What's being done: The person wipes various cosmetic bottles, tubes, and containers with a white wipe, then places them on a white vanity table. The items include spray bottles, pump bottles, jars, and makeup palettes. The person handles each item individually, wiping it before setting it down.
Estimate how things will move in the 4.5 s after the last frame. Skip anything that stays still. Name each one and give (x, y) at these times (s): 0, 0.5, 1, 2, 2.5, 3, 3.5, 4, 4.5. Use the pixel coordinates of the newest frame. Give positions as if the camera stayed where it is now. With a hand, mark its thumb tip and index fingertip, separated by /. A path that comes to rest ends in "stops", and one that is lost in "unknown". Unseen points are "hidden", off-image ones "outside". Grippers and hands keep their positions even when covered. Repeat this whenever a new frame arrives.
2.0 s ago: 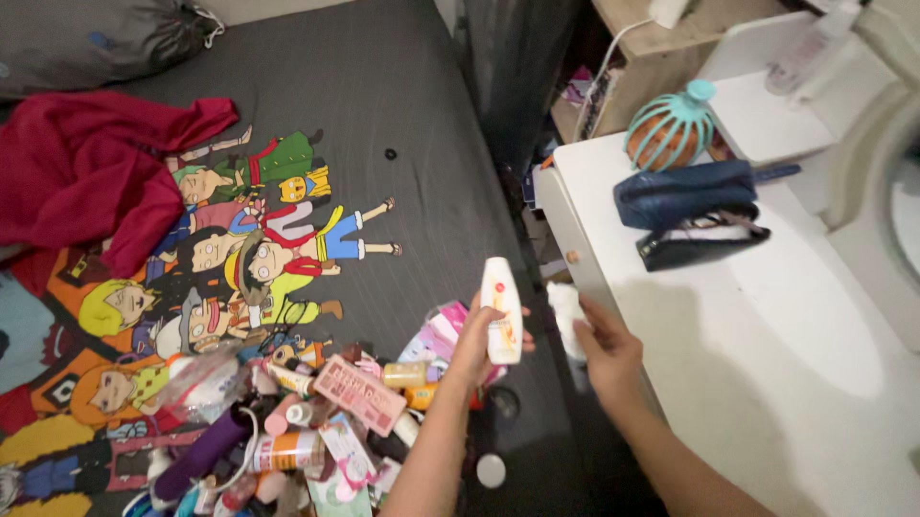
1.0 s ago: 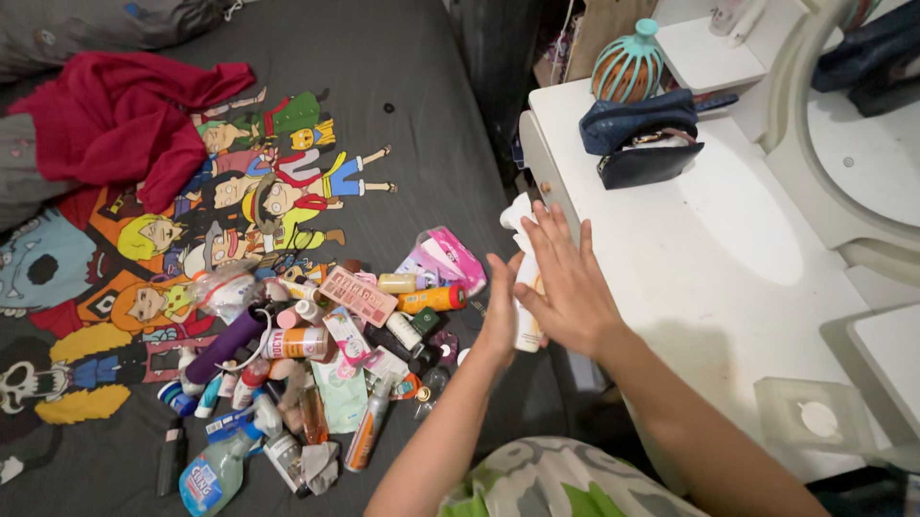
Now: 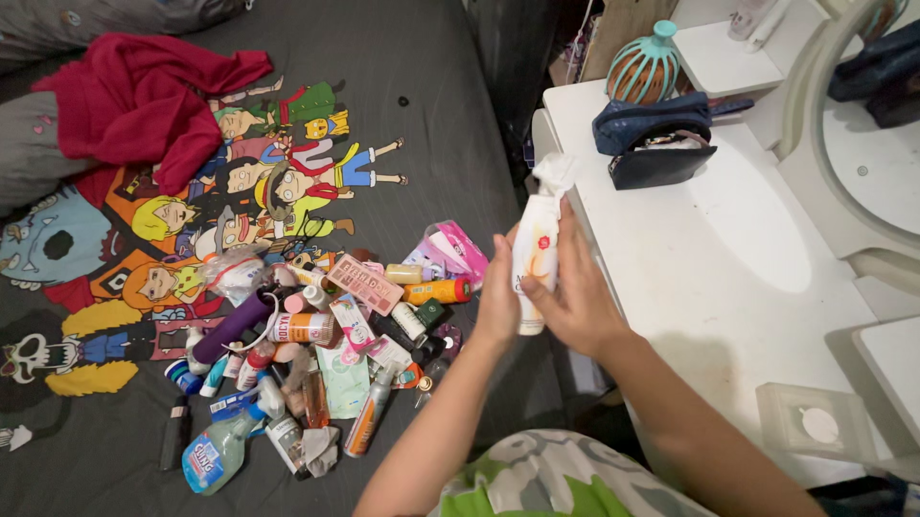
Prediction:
white lotion bottle: (536, 264) (516, 262) (515, 267) (506, 263) (565, 302) (582, 257) (557, 216) (675, 192) (751, 87)
white wipe: (553, 175) (498, 217) (497, 207) (505, 260) (565, 239) (621, 219) (592, 262) (690, 255) (754, 140)
left hand: (494, 242)/(535, 220) (496, 243)/(527, 260) (512, 252)/(525, 246) (434, 239)/(501, 234) (578, 276)/(578, 271) (559, 231)/(581, 225) (564, 211)/(547, 210) (665, 224)/(658, 179) (692, 133)/(690, 90)
right hand: (528, 282)/(571, 211) (511, 297)/(512, 220) (520, 291)/(511, 221) (487, 374)/(497, 290) (570, 239)/(573, 254) (637, 219)/(620, 201) (596, 290)/(583, 280) (675, 216)/(669, 206) (739, 109)/(748, 102)

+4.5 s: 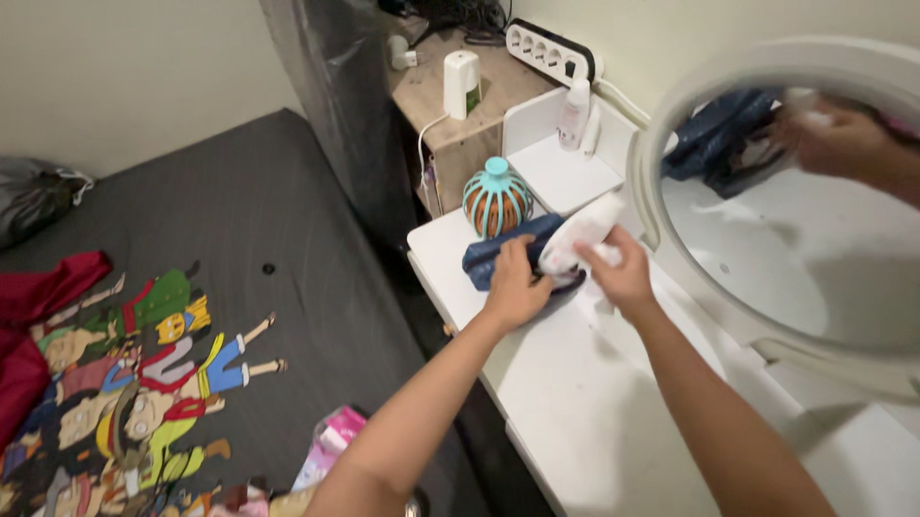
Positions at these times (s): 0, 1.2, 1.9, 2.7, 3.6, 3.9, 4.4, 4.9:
white lotion bottle: (581, 234) (567, 126) hidden hidden hidden hidden hidden hidden
white wipe: (604, 273) (553, 225) (450, 458) outside outside outside outside outside
left hand: (546, 276)/(530, 237) (503, 271)/(482, 241) (423, 440)/(426, 439) outside outside outside outside outside
right hand: (579, 247)/(586, 237) (580, 192)/(578, 180) (462, 477)/(448, 459) outside outside outside outside outside

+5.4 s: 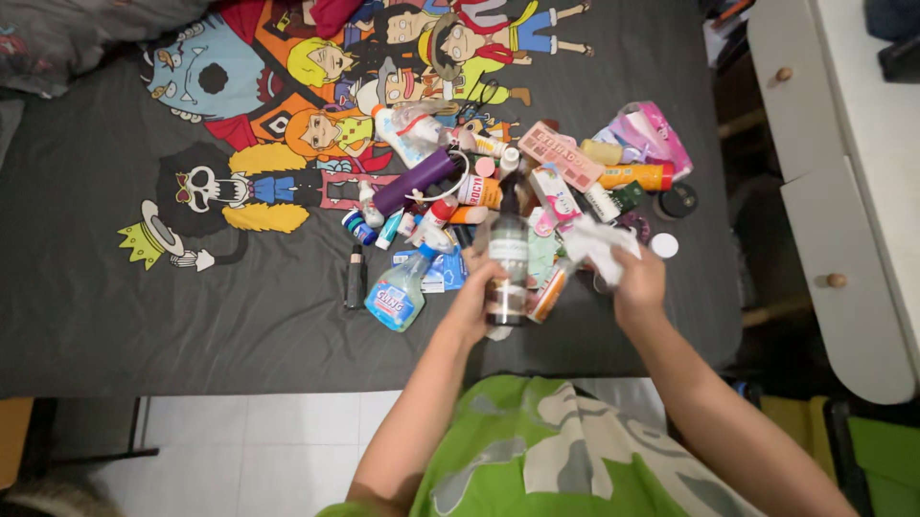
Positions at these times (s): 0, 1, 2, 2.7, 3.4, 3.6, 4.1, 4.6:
white wipe: (598, 247) (508, 219) (827, 295) outside outside outside outside outside
dark trigger spray bottle: (507, 261) (509, 202) (768, 244) outside outside outside outside (874, 270)
left hand: (503, 270)/(525, 266) (457, 195)/(516, 191) (743, 247)/(713, 231) outside outside outside outside outside/(908, 244)
right hand: (614, 249)/(607, 234) (501, 279)/(516, 213) (783, 285)/(790, 254) outside outside outside outside outside

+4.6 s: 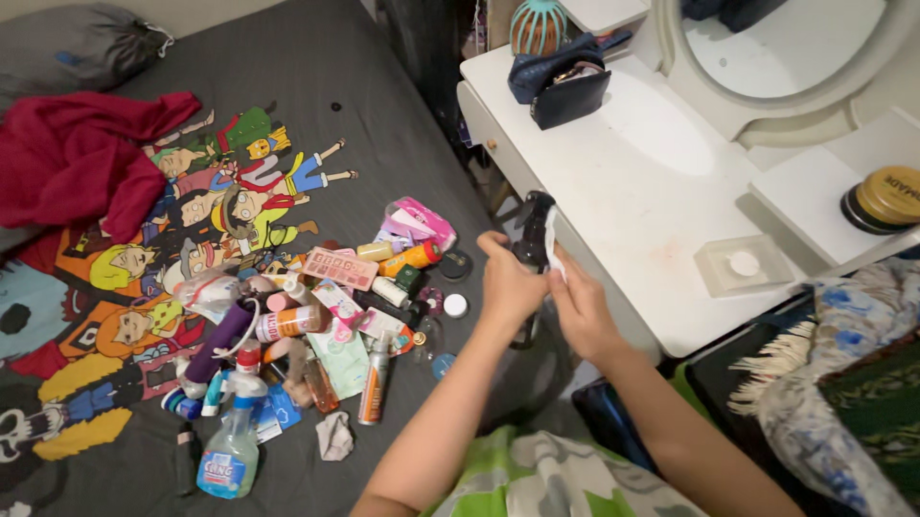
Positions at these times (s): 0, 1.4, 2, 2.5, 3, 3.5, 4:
white wipe: (553, 241) (648, 210) (627, 187) (605, 217) (477, 266) (453, 250) (426, 232)
dark trigger spray bottle: (530, 266) (626, 201) (615, 184) (608, 174) stops
left hand: (550, 274)/(504, 247) (620, 234)/(589, 166) (560, 266)/(537, 235) (531, 282)/(508, 255) (434, 316)/(418, 301) (365, 343)/(352, 331) (398, 278)/(355, 250)
right hand: (555, 272)/(545, 248) (614, 209)/(624, 194) (599, 178)/(619, 164) (596, 200)/(619, 186) (464, 263)/(465, 243) (428, 261)/(411, 240) (419, 253)/(405, 225)

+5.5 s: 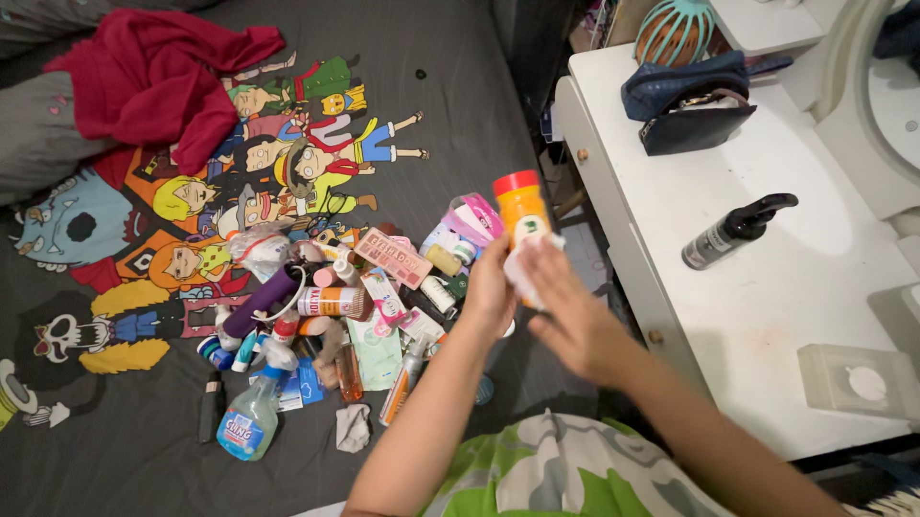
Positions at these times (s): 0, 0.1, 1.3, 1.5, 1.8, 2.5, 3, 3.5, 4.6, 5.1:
white wipe: (529, 270) (545, 237) (557, 229) (561, 243) (615, 277) (764, 190) (797, 121) (818, 84) outside outside
orange bottle with red cap: (525, 230) (541, 239) (533, 257) (526, 242) (540, 233) (747, 141) (779, 81) (862, 16) outside outside
left hand: (502, 234)/(533, 230) (517, 235)/(533, 230) (536, 231)/(539, 212) (521, 218)/(528, 207) (528, 207)/(543, 209) (731, 189)/(710, 100) (762, 114)/(736, 113) (765, 82)/(770, 41) (721, 19)/outside (702, 19)/outside
right hand: (527, 320)/(523, 254) (553, 285)/(552, 216) (544, 264)/(554, 207) (559, 276)/(551, 237) (601, 271)/(603, 260) (734, 180)/(731, 150) (787, 95)/(783, 92) (805, 58)/(839, 26) outside outside

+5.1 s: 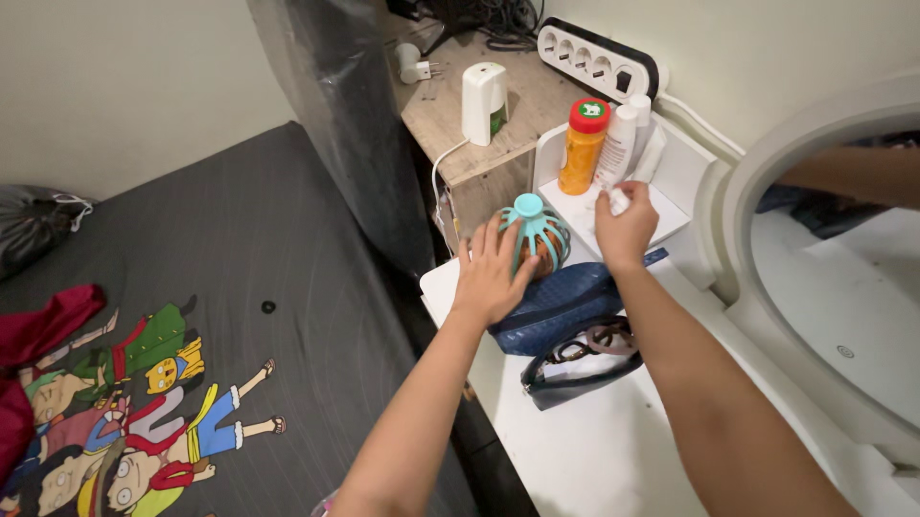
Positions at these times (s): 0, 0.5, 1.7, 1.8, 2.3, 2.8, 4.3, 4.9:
white wipe: (615, 203) (617, 199) (387, 499) (379, 516) outside outside outside outside
left hand: (535, 260)/(515, 219) (511, 282)/(490, 241) outside outside outside outside outside outside
right hand: (604, 191)/(619, 188) (608, 198)/(611, 187) outside/(364, 483) outside/(358, 505) outside outside outside outside

